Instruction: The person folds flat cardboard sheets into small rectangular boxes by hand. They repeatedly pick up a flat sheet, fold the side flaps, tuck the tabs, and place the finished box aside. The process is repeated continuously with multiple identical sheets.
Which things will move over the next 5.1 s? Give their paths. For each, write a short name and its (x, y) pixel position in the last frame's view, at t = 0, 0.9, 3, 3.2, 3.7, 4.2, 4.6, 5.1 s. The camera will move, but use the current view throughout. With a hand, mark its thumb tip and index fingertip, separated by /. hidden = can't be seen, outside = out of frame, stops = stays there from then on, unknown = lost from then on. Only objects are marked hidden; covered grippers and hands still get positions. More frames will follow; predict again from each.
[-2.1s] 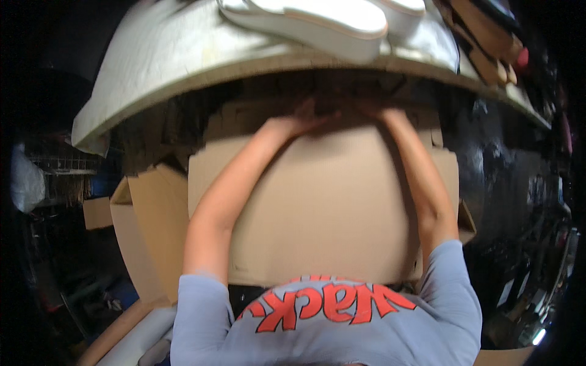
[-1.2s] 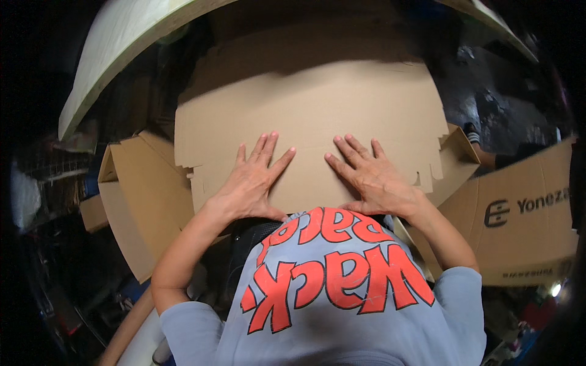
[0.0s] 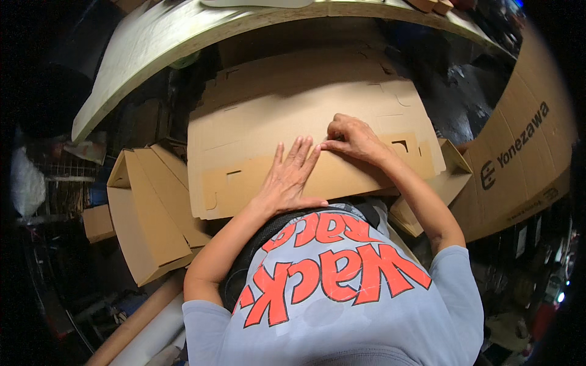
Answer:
brown cardboard box blank: (309, 133) (310, 164) (297, 113) (293, 97) (295, 99) (296, 99) (293, 108) (292, 104)
left hand: (327, 204)/(319, 146) (324, 212)/(305, 183) (252, 136)/(246, 131) (272, 131)/(263, 128) (283, 131)/(278, 126) (286, 119)/(285, 104) (308, 147)/(296, 143) (293, 164)/(281, 154)
right hand: (324, 142)/(334, 137) (322, 168)/(324, 155) (359, 110)/(357, 106) (351, 110)/(347, 103) (328, 128)/(324, 124) (350, 205)/(333, 178) (337, 150)/(336, 134) (332, 154)/(333, 147)

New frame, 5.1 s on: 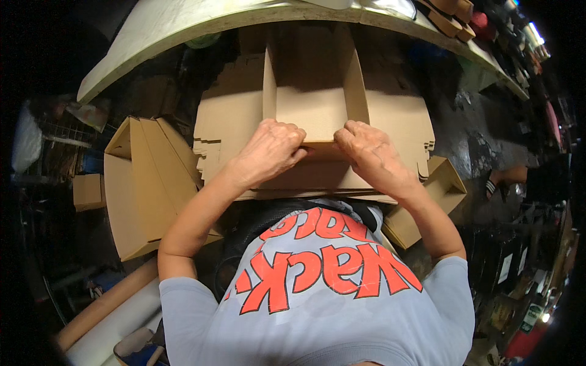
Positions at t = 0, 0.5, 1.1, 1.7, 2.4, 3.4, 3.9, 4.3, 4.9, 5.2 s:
brown cardboard box blank: (313, 96) (308, 94) (318, 103) (315, 102) (319, 96) (318, 98) (322, 84) (323, 93) (328, 87) (320, 84)
left hand: (304, 155)/(293, 143) (309, 159)/(295, 144) (305, 153)/(285, 148) (319, 155)/(293, 153) (354, 149)/(344, 127) (338, 165)/(319, 158) (307, 113)/(300, 117) (262, 64)/(286, 54) (299, 114)/(290, 108) (300, 116)/(302, 111)
right hand: (344, 149)/(346, 143) (322, 166)/(337, 148) (325, 167)/(343, 152) (368, 157)/(371, 141) (367, 158)/(370, 140) (359, 160)/(345, 156) (380, 113)/(359, 87) (374, 112)/(366, 99) (373, 107)/(374, 104) (349, 116)/(353, 113)

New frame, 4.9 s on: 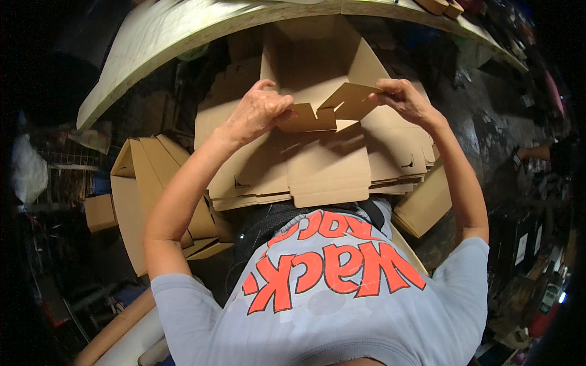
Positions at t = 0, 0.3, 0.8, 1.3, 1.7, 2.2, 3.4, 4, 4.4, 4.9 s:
brown cardboard box blank: (319, 84) (310, 82) (306, 86) (288, 84) (289, 86) (296, 91) (294, 101) (296, 99) (297, 102) (296, 108)
left hand: (292, 115)/(282, 110) (295, 117)/(296, 112) (298, 116)/(302, 97) (302, 100)/(296, 104) (299, 142)/(283, 133) (306, 160)/(290, 148) (301, 168)/(276, 170) (340, 152)/(331, 133) (342, 154)/(327, 135) (293, 171)/(273, 172)
right hand: (368, 98)/(369, 95) (345, 111)/(348, 107) (359, 183)/(349, 158) (330, 106)/(328, 84) (323, 133)/(337, 122) (320, 165)/(332, 141) (363, 159)/(361, 144) (358, 159)/(353, 140) (358, 160)/(352, 146) (355, 155)/(355, 150)

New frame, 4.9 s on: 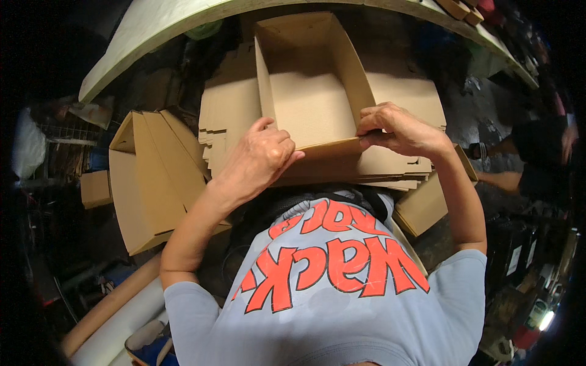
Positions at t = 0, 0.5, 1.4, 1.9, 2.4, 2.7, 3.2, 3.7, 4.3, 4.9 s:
brown cardboard box blank: (311, 91) (302, 90) (243, 136) (76, 171) outside (444, 45) (443, 221) (437, 199) (442, 193) (441, 194)
stack of open cardboard boxes: (430, 197) (430, 197) (430, 197) (430, 197) (430, 197) (430, 197) (430, 197) (430, 197) (446, 179) (444, 176)
left hand: (302, 155)/(281, 153) (300, 162)/(299, 151) (238, 225)/(239, 202) (111, 252)/(99, 231) (158, 103)/(171, 71) (357, 132)/(378, 121) (324, 182)/(338, 137) stops
right hand: (366, 145)/(366, 139) (336, 163)/(340, 154) (366, 112)/(369, 99) (364, 116)/(366, 107) (385, 112)/(380, 50) (486, 103)/(488, 91) (456, 248)/(464, 240) (443, 223)/(444, 225) (459, 201)/(476, 195) (450, 158)/(465, 149)

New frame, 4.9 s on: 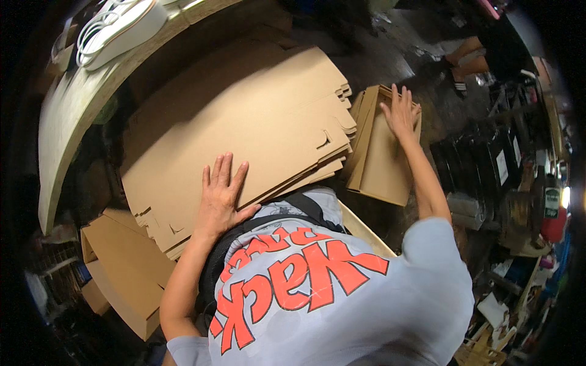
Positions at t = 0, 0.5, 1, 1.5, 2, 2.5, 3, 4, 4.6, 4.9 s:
brown cardboard box blank: (389, 146) (389, 122) (384, 102) stops
brown cardboard box blank: (233, 133) (233, 133) (233, 133) (218, 144) (212, 141) (211, 139) (210, 139) (223, 127) (235, 147) (225, 106)
stack of open cardboard boxes: (360, 145) (357, 130) hidden hidden hidden hidden hidden hidden hidden hidden
left hand: (256, 207)/(245, 163) (263, 204)/(250, 160) (242, 205)/(223, 177) (236, 211)/(224, 213) (225, 166)/(205, 174) (225, 162)/(203, 170) (224, 161)/(202, 169) (263, 183)/(252, 144) (261, 186)/(248, 162) (232, 152)/(228, 116)
right hand: (380, 107)/(392, 90) (359, 162)/(361, 143) (317, 147)/(317, 125) (266, 187)/(284, 171) (252, 146)/(278, 138) (251, 144)/(277, 134) (250, 143)/(277, 133) (213, 95)/(226, 80) (241, 154)/(234, 143) (214, 60)/(212, 50)

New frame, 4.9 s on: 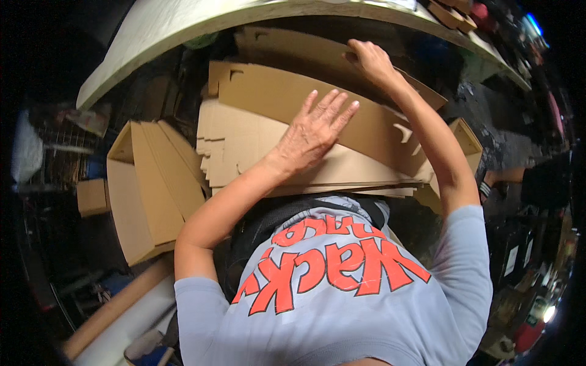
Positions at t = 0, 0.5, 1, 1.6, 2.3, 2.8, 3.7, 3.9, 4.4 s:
brown cardboard box blank: (325, 96) (313, 94) (316, 97) (309, 90) (309, 90) (304, 91) (308, 94) (306, 93) (314, 87)
left hand: (334, 137)/(354, 106) (253, 104)/(268, 90) (259, 106)/(257, 99) (310, 110)/(299, 109) (321, 133)/(314, 126) (305, 143)/(293, 132) (311, 152)/(286, 147) (309, 150)/(284, 153) (341, 135)/(339, 114)
right hand: (348, 54)/(350, 45) (397, 110)/(390, 83) (389, 95)/(383, 92) (348, 114)/(338, 103) (362, 132)/(362, 119) (340, 134)/(348, 123) (326, 161)/(343, 143) (329, 159)/(340, 143) (370, 142)/(364, 134)

